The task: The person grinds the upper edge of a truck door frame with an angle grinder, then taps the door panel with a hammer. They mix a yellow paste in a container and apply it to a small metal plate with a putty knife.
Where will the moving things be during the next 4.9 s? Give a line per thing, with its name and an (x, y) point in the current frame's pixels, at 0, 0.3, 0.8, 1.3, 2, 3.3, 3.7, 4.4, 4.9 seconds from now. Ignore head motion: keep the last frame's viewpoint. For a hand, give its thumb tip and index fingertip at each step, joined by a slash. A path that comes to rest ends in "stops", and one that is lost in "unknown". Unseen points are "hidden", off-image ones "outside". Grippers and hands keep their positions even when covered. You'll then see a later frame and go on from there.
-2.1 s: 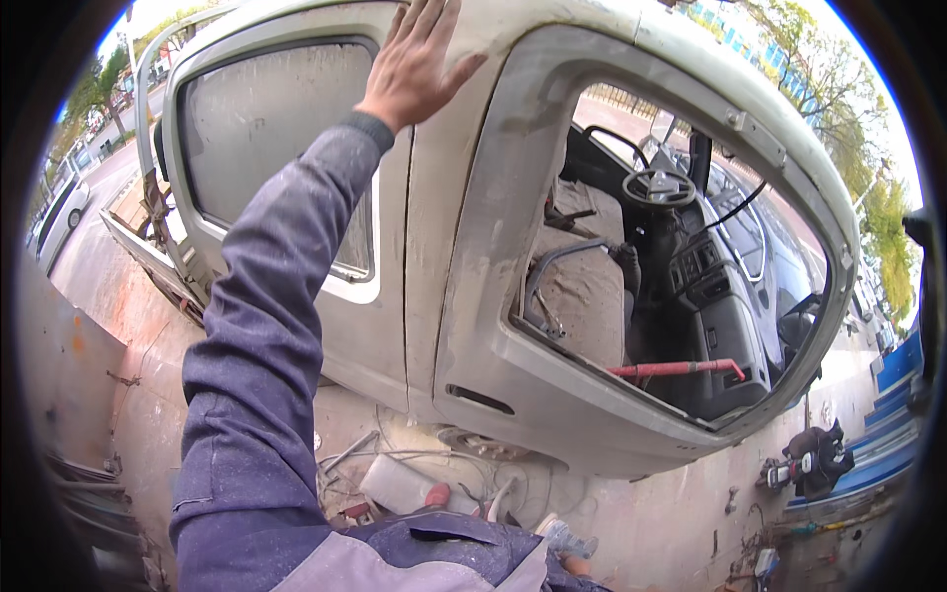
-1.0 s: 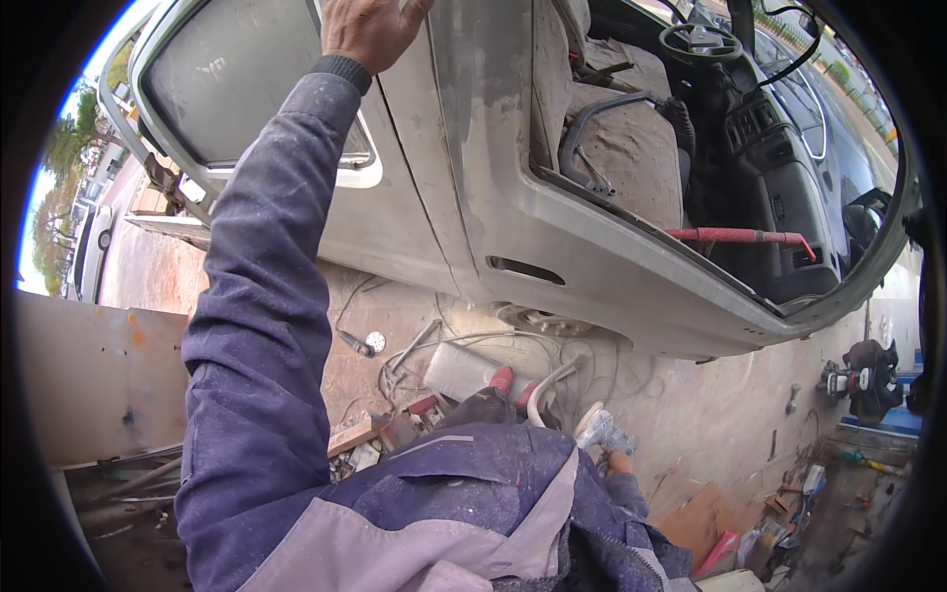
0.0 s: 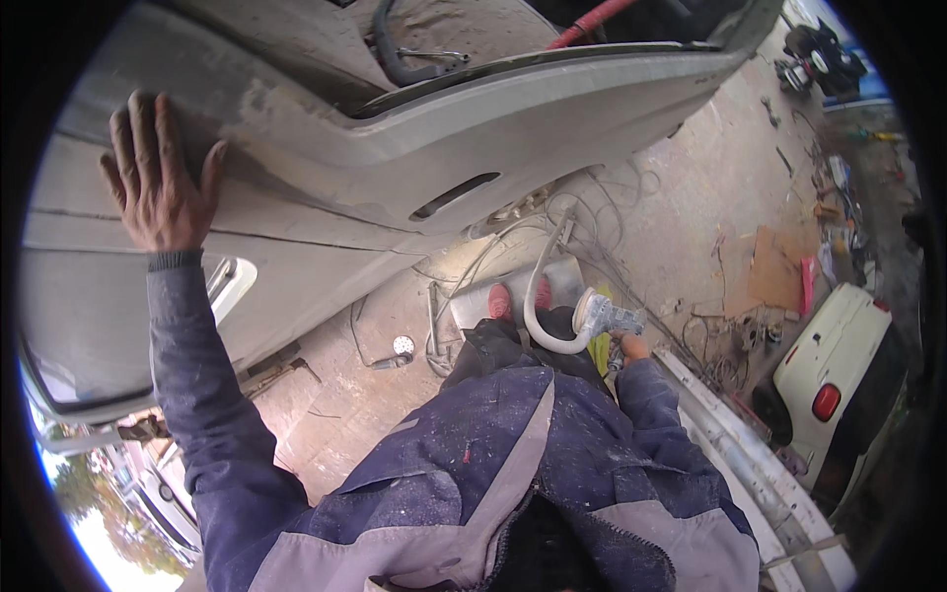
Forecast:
power sander with white hose: (604, 315) (585, 331) (585, 332) (576, 323) (566, 308) (565, 297) stops
left hand: (228, 136)/(163, 89) (221, 157)/(155, 116) (211, 164)/(141, 128) (212, 166)/(140, 131) (203, 168)/(140, 135) (334, 214)/(325, 181) (362, 223)/(373, 198) (364, 303)/(380, 280) (343, 326)/(354, 305)
right hand: (611, 331)/(611, 333) (588, 343)/(588, 347) (584, 342)/(583, 343) (576, 335)/(573, 337) (561, 326)/(554, 327) (522, 328)/(525, 330) (501, 368)/(506, 362) (480, 426)/(482, 426) (481, 425)/(484, 426)

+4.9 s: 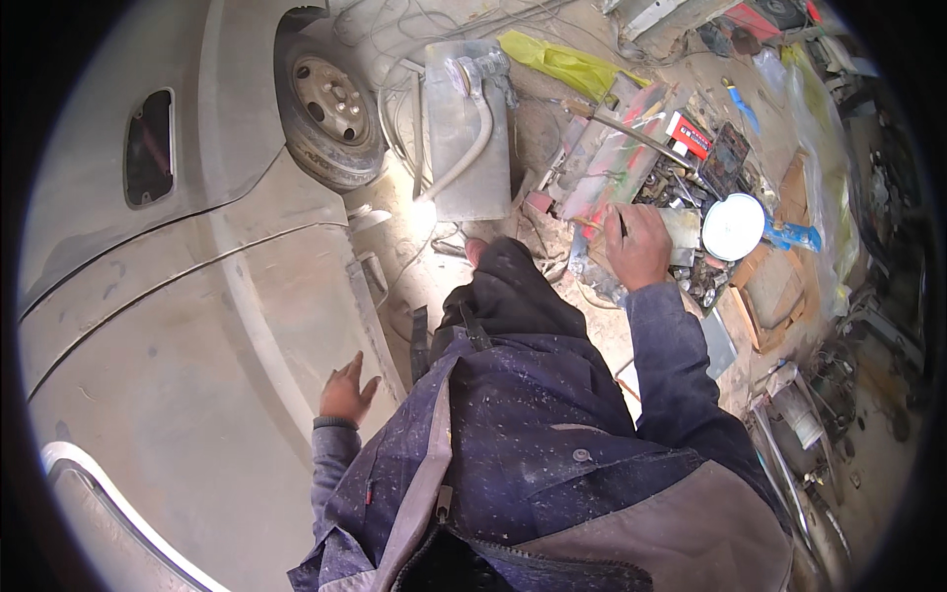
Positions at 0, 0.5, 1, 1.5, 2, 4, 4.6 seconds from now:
claw hammer with metal handle: hidden (484, 261) (484, 261) (484, 261) (494, 297) (351, 178) hidden
left hand: (375, 381)/(356, 352) (401, 372)/(384, 352) (489, 382)/(471, 370) (496, 376)/(476, 364) (493, 372)/(476, 365) (355, 301)/(332, 292) (154, 524)/(126, 554)
right hand: (611, 212)/(615, 208) (612, 199)/(618, 190) (535, 366)/(536, 360) (506, 271)/(503, 284) (512, 296)/(520, 291) (334, 300)/(315, 268) unknown

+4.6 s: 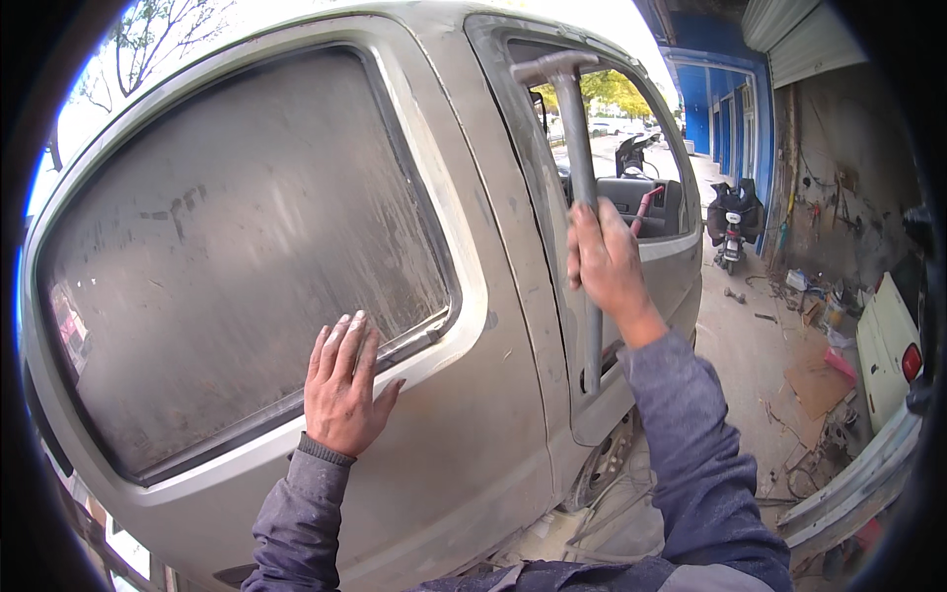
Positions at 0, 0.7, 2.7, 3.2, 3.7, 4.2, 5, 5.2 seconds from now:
claw hammer with metal handle: (583, 185) (526, 75) (549, 84) (554, 66) (534, 105) (564, 123) (578, 286) (574, 284)
right hand: (580, 207)/(575, 233) (504, 61)/(524, 80) (509, 60)/(531, 72) (520, 55)/(546, 66) (510, 79)/(538, 86) (531, 114)/(553, 133) (557, 306)/(574, 314) (554, 301)/(570, 311)

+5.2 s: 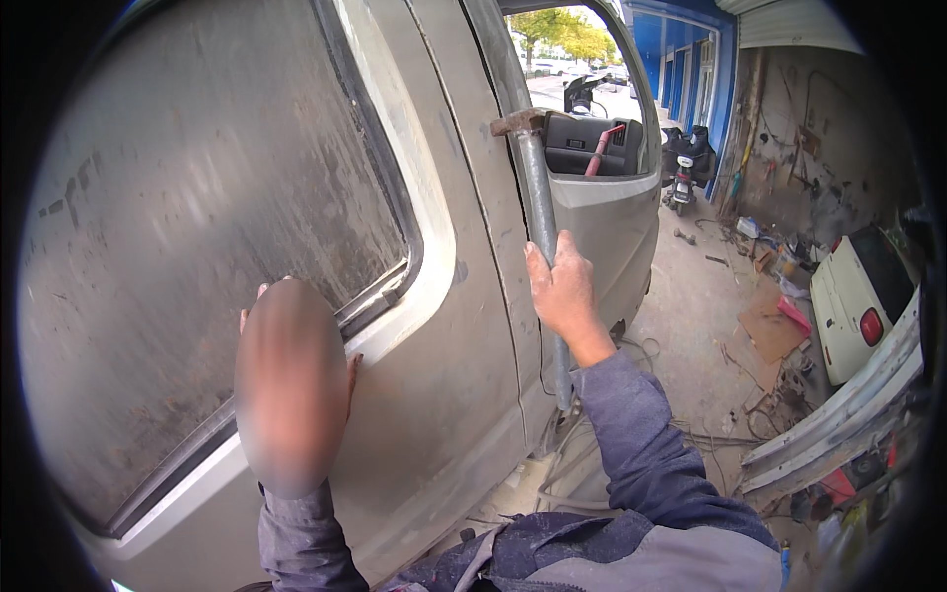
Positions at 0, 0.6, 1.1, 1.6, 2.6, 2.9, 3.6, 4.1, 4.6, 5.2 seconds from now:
claw hammer with metal handle: (543, 225) (548, 240) (543, 243) (571, 264) (563, 348) (568, 356) (553, 366) (550, 400) (557, 406) (555, 416)
right hand: (528, 247)/(545, 257) (537, 266)/(553, 277) (536, 271)/(557, 280) (549, 291)/(563, 301) (540, 373)/(553, 376) (545, 377)/(556, 384) (541, 382)/(554, 388) (535, 416)/(547, 421) (539, 420)/(549, 428) (544, 432)/(556, 436)

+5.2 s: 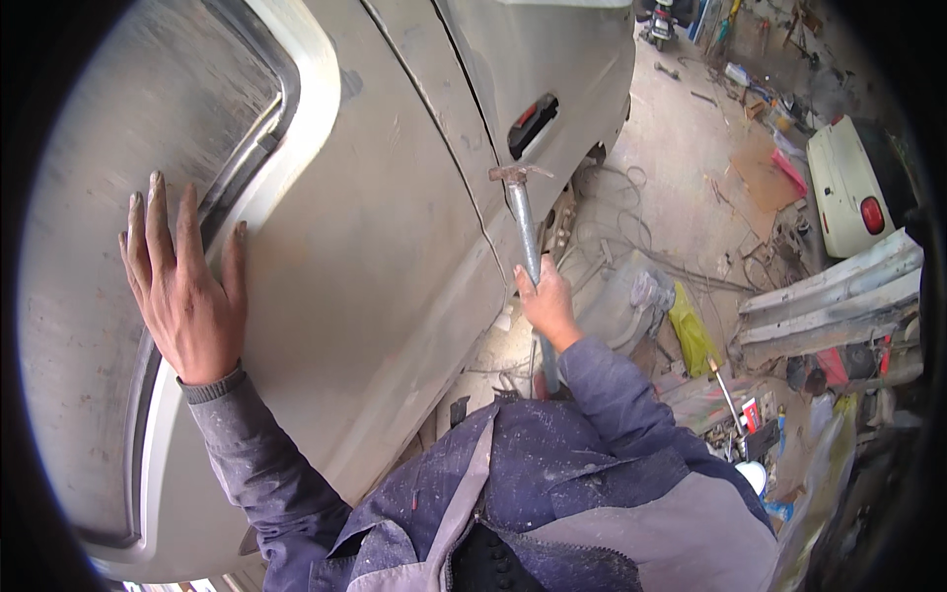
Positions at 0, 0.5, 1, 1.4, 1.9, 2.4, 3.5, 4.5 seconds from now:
claw hammer with metal handle: (528, 249) (589, 338) (584, 441) (564, 456) (568, 491) (568, 550) (645, 499) (645, 499)
putty-stained metal scraper plate: hidden (707, 465) (707, 465) (707, 465) (707, 465) (707, 465) (649, 564) outside
wide steel putty knife: hidden hidden hidden hidden (693, 480) (693, 480) (582, 549) outside
left hand: (227, 227)/(189, 178) (421, 196)/(417, 126) (427, 426)/(424, 408) (424, 445)/(417, 431) (551, 408)/(550, 388) (687, 459)/(707, 437) (644, 549)/(643, 544) outside
right hand: (518, 269)/(534, 273) (583, 359)/(593, 364) (581, 462)/(590, 467) (578, 484)/(581, 481) (570, 515)/(571, 520) (562, 561)/(556, 564) (623, 578)/(635, 568) outside

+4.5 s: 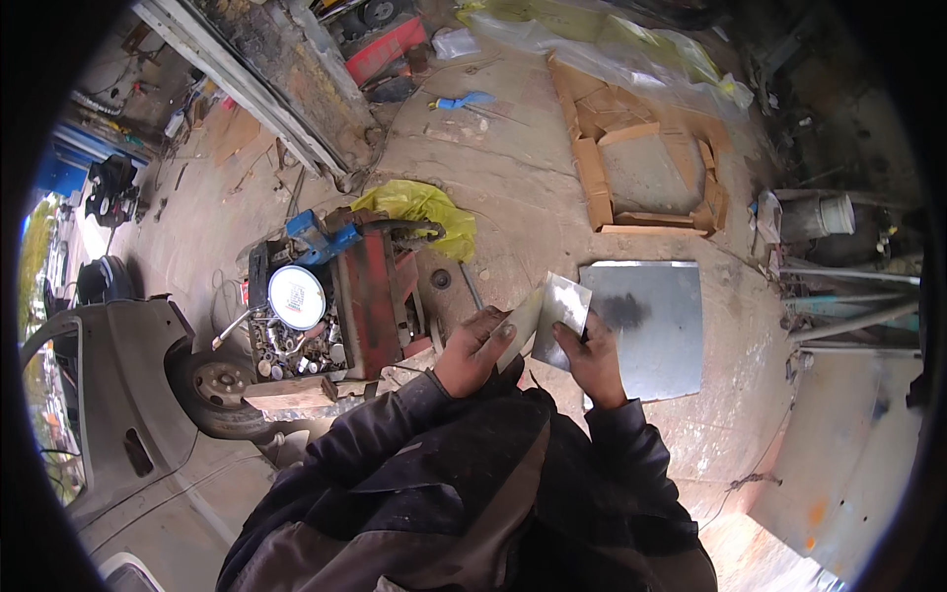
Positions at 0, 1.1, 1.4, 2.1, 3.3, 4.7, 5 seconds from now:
putty-stained metal scraper plate: (519, 327) (403, 100) (377, 101) (329, 136) (332, 230) (285, 223) (296, 214)
wide steel putty knife: (564, 312) (445, 101) (414, 122) (401, 147) (288, 224) hidden (329, 221)
open can of yellow putty: hidden (371, 220) (371, 220) (371, 220) (389, 227) (222, 387) (245, 371)
left hand: (509, 332)/(517, 323) (397, 107)/(406, 118) (369, 101)/(377, 110) (322, 153)/(338, 149) (308, 214)/(309, 228) (300, 218)/(299, 223) (301, 197)/(300, 197)
right hand: (555, 328)/(560, 309) (421, 83)/(416, 87) (398, 92)/(393, 99) (337, 122)/(348, 142) (385, 229)/(384, 231) (187, 397)/(194, 398) (219, 385)/(229, 386)

